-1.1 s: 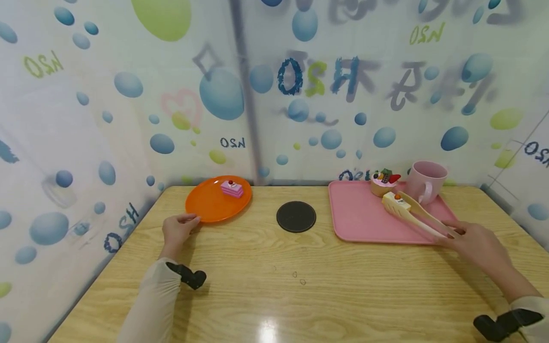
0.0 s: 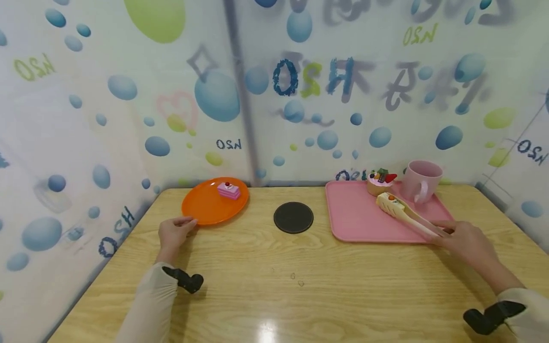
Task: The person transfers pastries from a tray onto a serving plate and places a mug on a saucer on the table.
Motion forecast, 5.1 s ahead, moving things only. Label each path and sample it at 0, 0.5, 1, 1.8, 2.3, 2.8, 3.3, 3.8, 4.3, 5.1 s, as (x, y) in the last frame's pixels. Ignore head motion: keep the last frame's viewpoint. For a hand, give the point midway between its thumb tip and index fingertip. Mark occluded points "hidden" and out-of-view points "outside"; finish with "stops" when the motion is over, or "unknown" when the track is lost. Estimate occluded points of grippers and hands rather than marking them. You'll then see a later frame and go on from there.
cream plastic tongs: (418, 220) (418, 220) (415, 218) (406, 215) (395, 215) (385, 213) (377, 213) (365, 213) (356, 213) (337, 214)
yellow cake slice: (390, 202) (390, 202) (386, 200) (377, 197) (366, 198) (356, 196) (348, 196) (336, 198) (326, 199) (309, 201)
right hand: (429, 232) (429, 232) (424, 229) (415, 226) (399, 224) (390, 221) (381, 221) (370, 221) (359, 219) (342, 220)

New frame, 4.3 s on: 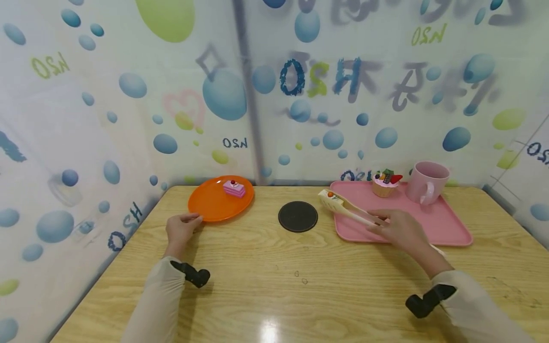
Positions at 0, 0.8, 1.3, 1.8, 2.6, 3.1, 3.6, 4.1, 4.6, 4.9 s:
cream plastic tongs: (360, 213) (342, 214) (332, 213) (324, 212) (310, 212) (305, 210) (297, 209) (287, 209) (277, 208) (273, 208)
yellow cake slice: (331, 198) (313, 201) (304, 201) (296, 202) (282, 202) (276, 200) (268, 199) (258, 199) (249, 199) (245, 199)
right hand: (363, 220) (346, 220) (336, 219) (329, 217) (312, 217) (307, 216) (297, 215) (286, 214) (278, 213) (273, 212)

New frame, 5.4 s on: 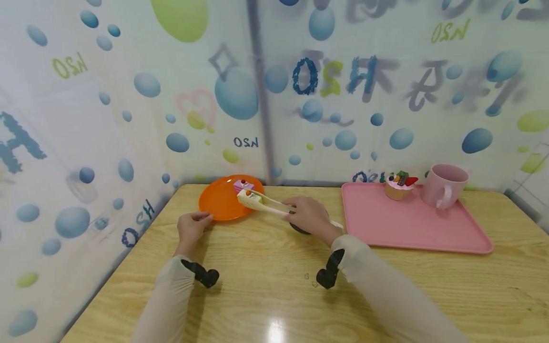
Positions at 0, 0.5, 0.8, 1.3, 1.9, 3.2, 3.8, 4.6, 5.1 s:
cream plastic tongs: (276, 206) (270, 204) (269, 203) (265, 203) (264, 203) (262, 205) stops
yellow cake slice: (249, 197) (244, 196) (241, 195) (240, 195) stops
right hand: (276, 211) (270, 208) (268, 208) (264, 207) (263, 206) (259, 208) stops

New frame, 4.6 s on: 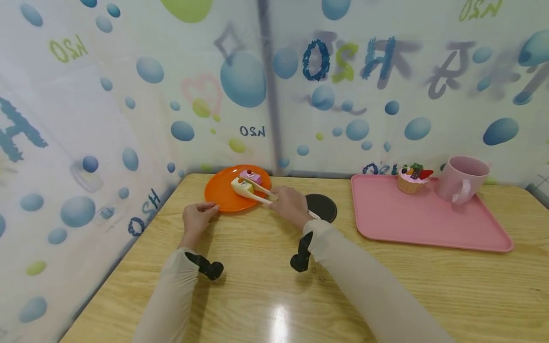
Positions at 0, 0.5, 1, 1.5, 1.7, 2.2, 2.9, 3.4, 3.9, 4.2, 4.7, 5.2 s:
cream plastic tongs: (265, 195) (265, 194) (269, 191) (278, 186) (282, 186) (288, 186) (308, 189) (334, 189) (369, 199) (385, 205) (411, 212) (428, 218)
right hand: (263, 199) (263, 198) (266, 193) (276, 189) (280, 189) (286, 189) (307, 191) (335, 193) (373, 204) (389, 211) (415, 220) (434, 228)

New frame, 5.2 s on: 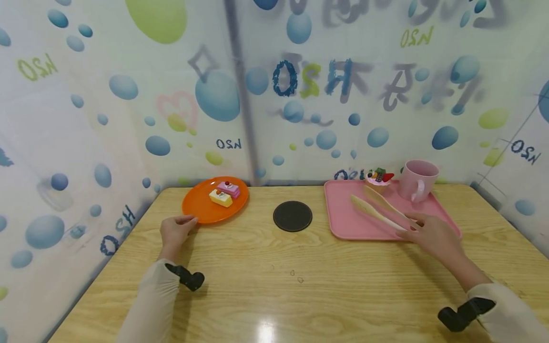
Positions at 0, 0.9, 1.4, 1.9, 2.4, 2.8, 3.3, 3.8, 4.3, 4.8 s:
cream plastic tongs: (391, 215) (410, 218) (411, 217) (406, 213) stops
right hand: (396, 224) (415, 230) (416, 229) (411, 223) (406, 221) (405, 221) (406, 221) (409, 223) stops

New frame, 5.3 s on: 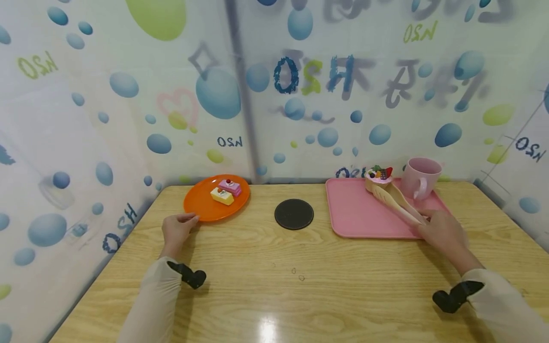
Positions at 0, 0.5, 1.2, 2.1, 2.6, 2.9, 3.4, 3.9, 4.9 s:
cream plastic tongs: (405, 210) (399, 209) (391, 210) (372, 211) (365, 213) (360, 213) (352, 213) (347, 212) (330, 209)
fruit-topped cupcake: (378, 180) (372, 180) (362, 180) (342, 180) (333, 182) (328, 183) (319, 183) (315, 182) (297, 181)
right hand: (412, 223) (408, 221) (399, 219) (379, 219) (373, 220) (366, 220) (359, 219) (355, 218) (335, 216)

